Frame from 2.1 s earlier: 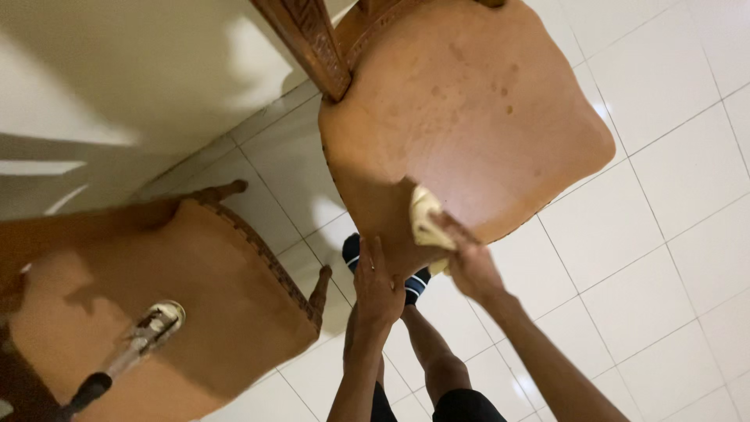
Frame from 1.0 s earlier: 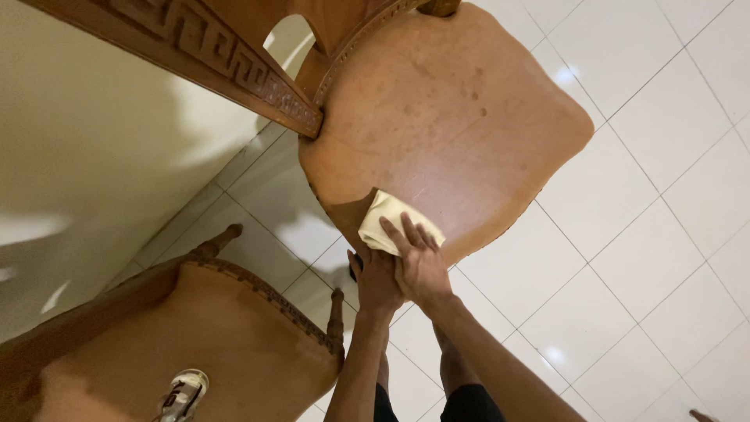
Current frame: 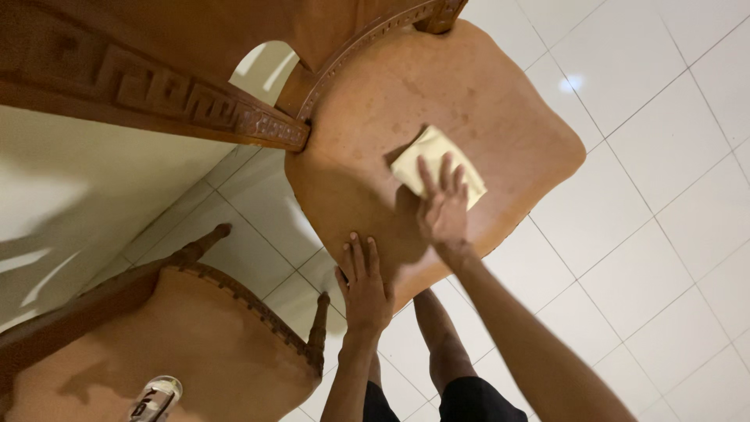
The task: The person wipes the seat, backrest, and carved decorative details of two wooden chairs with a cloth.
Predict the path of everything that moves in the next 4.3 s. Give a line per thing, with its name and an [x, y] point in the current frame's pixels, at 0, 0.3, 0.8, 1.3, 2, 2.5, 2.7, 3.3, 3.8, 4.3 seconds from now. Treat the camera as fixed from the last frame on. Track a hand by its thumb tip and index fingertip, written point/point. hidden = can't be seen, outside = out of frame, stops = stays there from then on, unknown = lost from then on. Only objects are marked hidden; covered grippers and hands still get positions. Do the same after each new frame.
folded pale yellow cloth: [437, 169] [392, 211] [508, 128] [472, 125] [434, 161] [471, 72] [432, 108] [446, 120] [488, 65] [451, 143]
left hand: [385, 281]/[367, 238] [391, 273]/[376, 236] [387, 251]/[360, 208] [405, 229]/[372, 186] [425, 221]/[371, 190] [415, 198]/[365, 160] [419, 201]/[366, 162] [422, 205]/[375, 165] [444, 203]/[408, 155] [455, 196]/[410, 156]
right hand: [428, 195]/[425, 157] [392, 239]/[377, 200] [521, 152]/[517, 125] [462, 147]/[462, 105] [452, 179]/[438, 145] [467, 90]/[450, 59] [426, 142]/[412, 106] [476, 155]/[449, 115] [480, 89]/[471, 50] [455, 180]/[432, 137]

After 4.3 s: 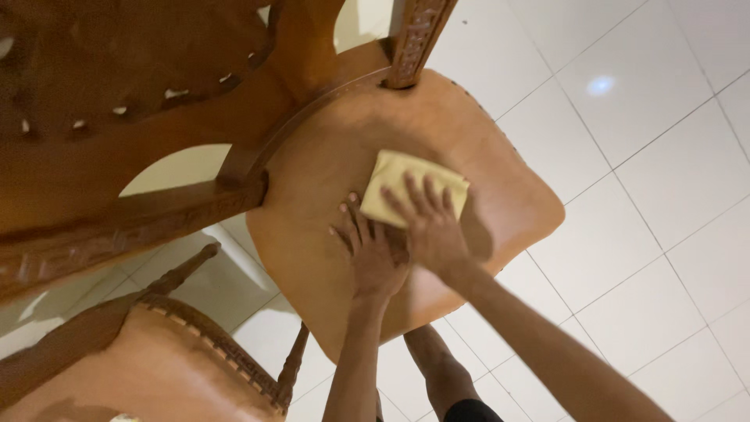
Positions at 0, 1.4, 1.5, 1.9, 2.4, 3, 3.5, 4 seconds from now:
folded pale yellow cloth: [412, 190] [491, 139] [501, 155] [529, 162] [443, 100] [453, 125] [490, 182] [444, 138]
left hand: [415, 244]/[369, 199] [427, 232]/[397, 174] [425, 232]/[395, 174] [423, 233]/[395, 176] [424, 236]/[393, 181] stops
right hand: [415, 228]/[391, 183] [510, 174]/[486, 136] [524, 188]/[496, 153] [552, 193]/[541, 147] [452, 130]/[456, 86] [477, 146]/[455, 108] [509, 214]/[493, 168] [456, 164]/[425, 125]

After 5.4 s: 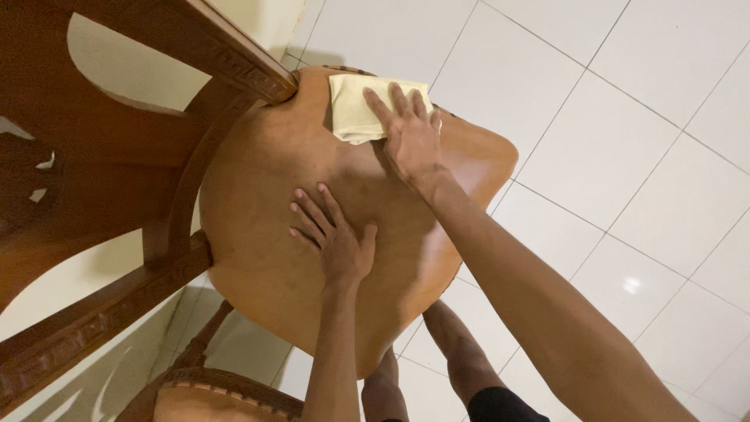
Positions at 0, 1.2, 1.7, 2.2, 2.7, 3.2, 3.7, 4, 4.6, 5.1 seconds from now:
folded pale yellow cloth: [377, 108] [506, 119] [473, 145] [451, 232] [497, 133] [446, 200] [457, 189] [475, 141] [395, 233] [459, 135]
left hand: [374, 226]/[317, 188] [367, 228]/[312, 190] [400, 245]/[355, 201] [402, 250]/[363, 200] [399, 255]/[354, 216] [398, 254]/[353, 217] [393, 257]/[352, 218] [393, 259]/[354, 220] [384, 276]/[354, 222] [389, 267]/[355, 221]
right hand: [383, 141]/[370, 92] [518, 153]/[515, 110] [497, 172]/[470, 136] [467, 272]/[454, 228] [518, 169]/[515, 122] [450, 231]/[442, 188] [482, 232]/[469, 182] [480, 172]/[461, 129] [410, 273]/[387, 227] [462, 164]/[445, 120]

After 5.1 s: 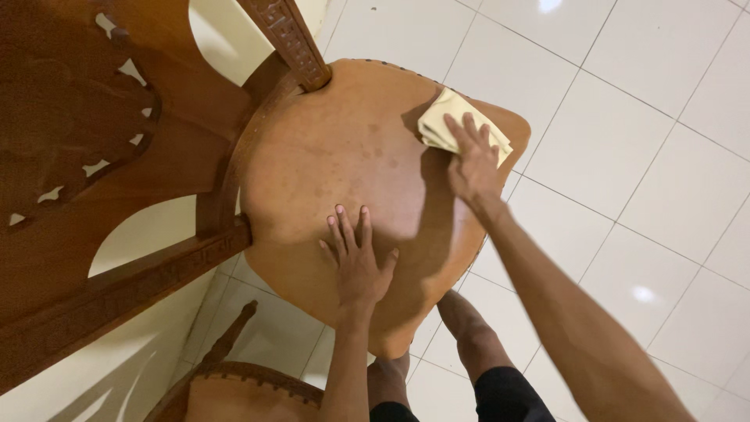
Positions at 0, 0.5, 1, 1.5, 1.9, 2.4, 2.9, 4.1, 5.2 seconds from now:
folded pale yellow cloth: [462, 127] [375, 221] [402, 100] [340, 165] [359, 234] [471, 147] [445, 205] [428, 238] [413, 251]
left hand: [396, 253]/[363, 208] [385, 255]/[351, 216] [358, 262]/[310, 232] [364, 264]/[314, 233] [368, 270]/[325, 238] [387, 275]/[358, 237] [391, 276]/[363, 237] [384, 289]/[358, 251] [373, 311]/[353, 273]
right hand: [465, 154]/[449, 113] [385, 252]/[357, 215] [418, 138]/[397, 89] [330, 205]/[309, 167] [382, 262]/[338, 234] [486, 174]/[484, 139] [449, 236]/[443, 198] [430, 266]/[429, 232] [419, 272]/[417, 243]

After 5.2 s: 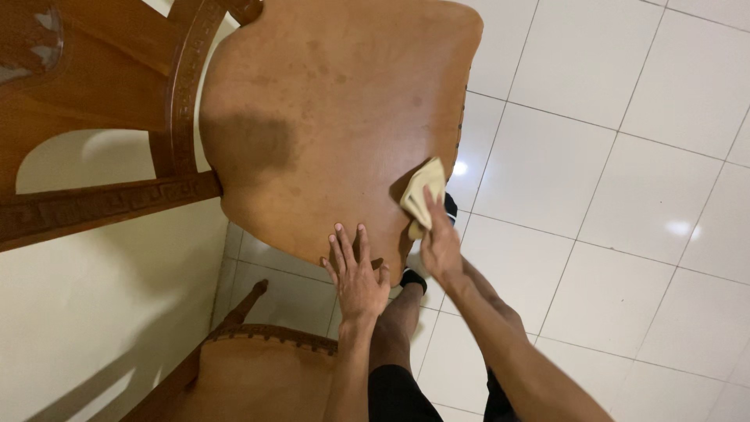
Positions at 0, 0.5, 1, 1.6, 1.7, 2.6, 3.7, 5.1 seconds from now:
folded pale yellow cloth: [424, 195] [422, 222] [426, 167] [379, 271] [372, 279] [336, 273] [350, 144] [329, 55]
left hand: [385, 265]/[360, 226] [379, 268]/[358, 227] [377, 270]/[357, 235] [358, 309]/[327, 292] [356, 313]/[327, 298] [360, 319]/[329, 306] [352, 285]/[319, 260] [293, 254]/[251, 230]
right hand: [432, 217]/[427, 185] [434, 245]/[427, 216] [433, 198]/[425, 159] [398, 297]/[375, 265] [397, 306]/[372, 273] [354, 290]/[322, 273] [363, 171]/[336, 134] [366, 90]/[332, 46]

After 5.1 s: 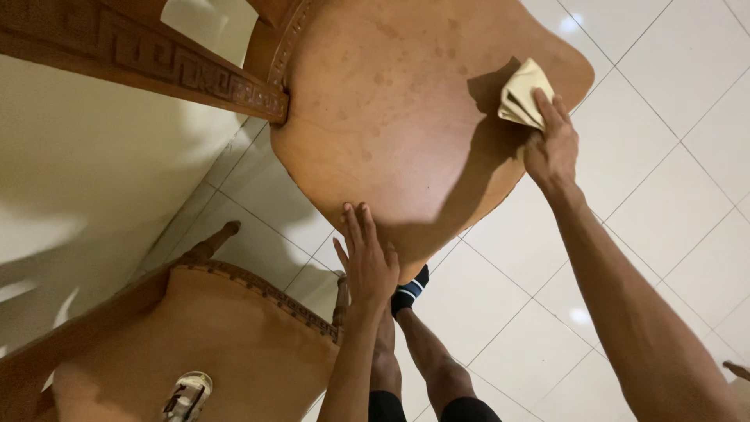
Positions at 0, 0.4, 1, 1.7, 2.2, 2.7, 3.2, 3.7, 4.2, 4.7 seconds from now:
folded pale yellow cloth: [526, 97] [445, 130] [452, 129] [378, 130] [409, 29] [346, 75] [340, 198] [261, 259] [133, 341] outside
left hand: [389, 245]/[362, 207] [389, 247]/[363, 201] [376, 248]/[362, 200] [378, 243]/[357, 197] [379, 221]/[343, 191] [382, 214]/[342, 186] [340, 234]/[317, 225] [227, 310]/[234, 255] outside/[71, 348] unknown
right hand: [541, 137]/[535, 93] [447, 155]/[434, 126] [462, 156]/[459, 130] [387, 163]/[365, 127] [437, 62]/[417, 15] [356, 116]/[328, 84] [348, 187]/[338, 180] [262, 228]/[262, 216] [131, 287]/[165, 206] outside/[58, 216]

